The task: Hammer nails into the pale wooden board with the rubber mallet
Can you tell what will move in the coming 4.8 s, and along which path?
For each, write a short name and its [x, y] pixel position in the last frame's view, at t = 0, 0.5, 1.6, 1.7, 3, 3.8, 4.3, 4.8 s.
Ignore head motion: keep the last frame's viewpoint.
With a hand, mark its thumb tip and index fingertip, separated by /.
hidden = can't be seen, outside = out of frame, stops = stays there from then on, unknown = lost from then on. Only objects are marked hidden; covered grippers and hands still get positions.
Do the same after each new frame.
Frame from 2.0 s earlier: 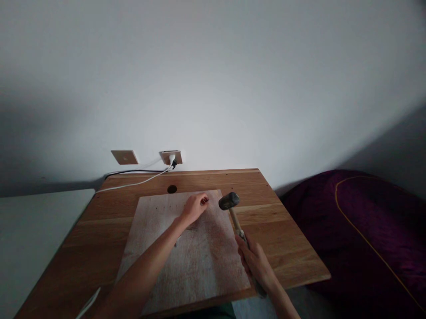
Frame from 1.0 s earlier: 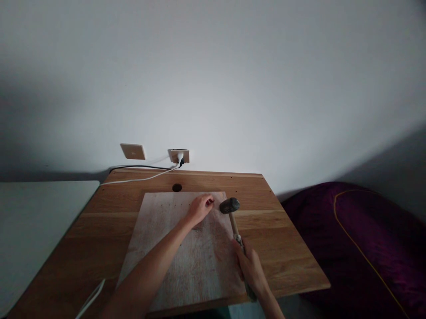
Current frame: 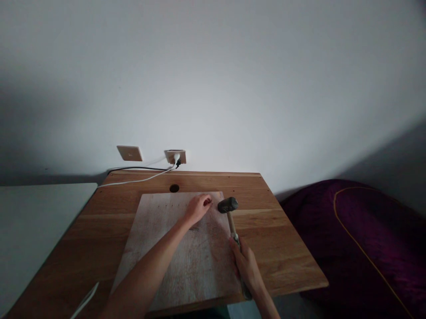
black rubber mallet with wooden handle: [232, 226] [230, 228] [230, 213] [227, 211] [222, 215] [230, 226] stops
left hand: [209, 205]/[211, 204] [210, 207]/[210, 203] [212, 211]/[210, 194] [213, 212]/[210, 192] [214, 212]/[210, 196] [192, 236]/[200, 237] [198, 204]/[203, 204] [196, 206]/[201, 208]
right hand: [231, 239]/[232, 251] [229, 239]/[232, 251] [229, 228]/[231, 237] [227, 227]/[229, 235] [223, 228]/[223, 234] [234, 242]/[231, 247] stops

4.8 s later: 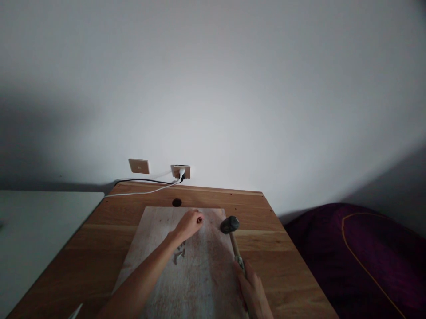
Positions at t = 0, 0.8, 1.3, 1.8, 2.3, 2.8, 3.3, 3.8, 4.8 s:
black rubber mallet with wooden handle: [234, 245] [230, 239] [221, 230] [215, 232] [225, 232] [215, 234] [216, 233] [223, 233] [228, 248]
left hand: [199, 221]/[204, 224] [202, 222]/[206, 217] [203, 222]/[205, 221] [205, 225]/[205, 213] [204, 221]/[205, 222] [205, 226]/[205, 208] [204, 223]/[205, 214] [205, 224]/[206, 215] [193, 231]/[198, 232]
right hand: [237, 260]/[233, 268] [233, 255]/[231, 264] [221, 246]/[222, 254] [218, 246]/[217, 252] [224, 248]/[225, 256] [217, 249]/[217, 255] [216, 246]/[217, 254] [223, 248]/[222, 255] [231, 268]/[227, 267]

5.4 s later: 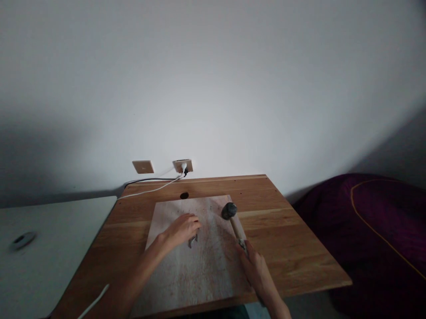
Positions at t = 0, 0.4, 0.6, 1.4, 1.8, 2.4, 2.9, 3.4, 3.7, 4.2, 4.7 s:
black rubber mallet with wooden handle: [236, 230] [237, 233] [238, 230] [238, 229] [229, 225] [213, 219] [223, 226] [222, 218] [214, 218] [222, 226] [217, 217]
left hand: [197, 229]/[197, 234] [202, 207]/[204, 206] [202, 209]/[205, 209] [204, 209]/[206, 210] [204, 210]/[205, 209] [206, 216]/[203, 199] [205, 211]/[205, 211] [209, 216]/[204, 199] [208, 216]/[204, 200] [204, 210]/[205, 208] [202, 216]/[206, 203]
right hand: [241, 246]/[237, 246] [241, 244]/[237, 248] [241, 244]/[237, 247] [241, 245]/[237, 248] [231, 240]/[231, 244] [213, 232]/[215, 238] [224, 242]/[226, 246] [223, 234]/[224, 238] [215, 230]/[217, 237] [224, 241]/[226, 246] [219, 232]/[221, 236]

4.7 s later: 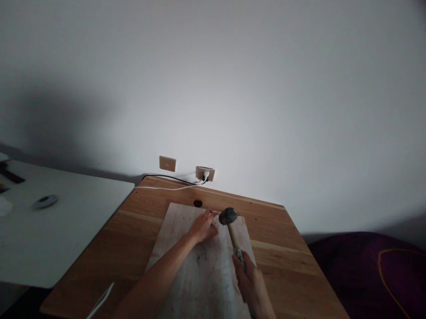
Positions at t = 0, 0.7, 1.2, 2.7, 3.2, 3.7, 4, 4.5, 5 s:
black rubber mallet with wooden handle: [233, 237] [228, 239] [233, 259] [235, 259] stops
left hand: [214, 229]/[220, 217] [215, 230]/[219, 214] [197, 233]/[207, 234] [207, 219]/[207, 221] [207, 220]/[207, 222] [203, 225]/[212, 225] [206, 225]/[208, 228] [208, 220]/[212, 220] [207, 221]/[211, 221]
right hand: [235, 255]/[232, 259] [230, 254]/[227, 260] [236, 284]/[235, 281] [241, 278]/[232, 278] [243, 279]/[232, 278] unknown

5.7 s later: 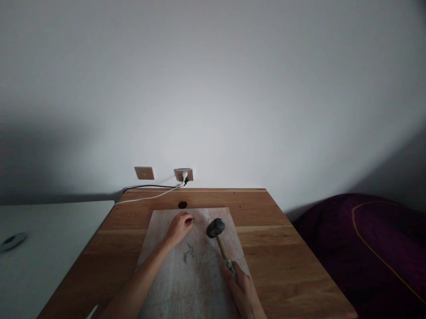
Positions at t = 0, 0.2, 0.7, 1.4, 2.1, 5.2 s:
black rubber mallet with wooden handle: [222, 248] [222, 248] [222, 249] [210, 229] [212, 232] [218, 245]
left hand: [190, 221]/[194, 222] [191, 221]/[194, 221] [192, 221]/[196, 217] [194, 223]/[195, 210] [195, 221]/[194, 218] [185, 222]/[188, 221]
right hand: [226, 266]/[223, 267] [225, 266]/[223, 268] [225, 266]/[222, 267] [210, 244]/[211, 250] [212, 247]/[214, 250] [218, 264]/[219, 263]

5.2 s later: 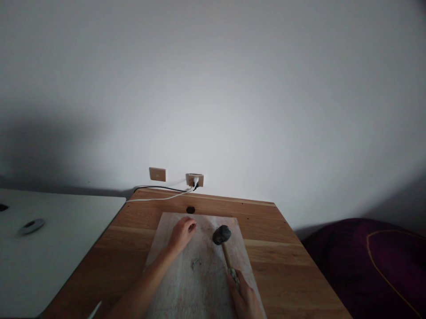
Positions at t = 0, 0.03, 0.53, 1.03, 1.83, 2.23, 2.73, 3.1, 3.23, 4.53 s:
black rubber mallet with wooden handle: [226, 255] [226, 255] [210, 238] [206, 236] [208, 237] [207, 232] [207, 238] [226, 255] stops
left hand: [194, 227]/[197, 227] [194, 227]/[197, 227] [192, 230]/[196, 216] [193, 230]/[196, 215] [194, 230]/[196, 215] [196, 231]/[196, 214] [195, 232]/[195, 213] [194, 260]/[208, 262] [200, 274]/[205, 284] [189, 223]/[191, 223]
right hand: [227, 275]/[226, 275] [227, 275]/[226, 275] [213, 254]/[210, 254] [208, 249]/[208, 252] [209, 250]/[209, 251] [209, 249]/[209, 250] [208, 252]/[207, 253] [231, 274]/[229, 275] stops

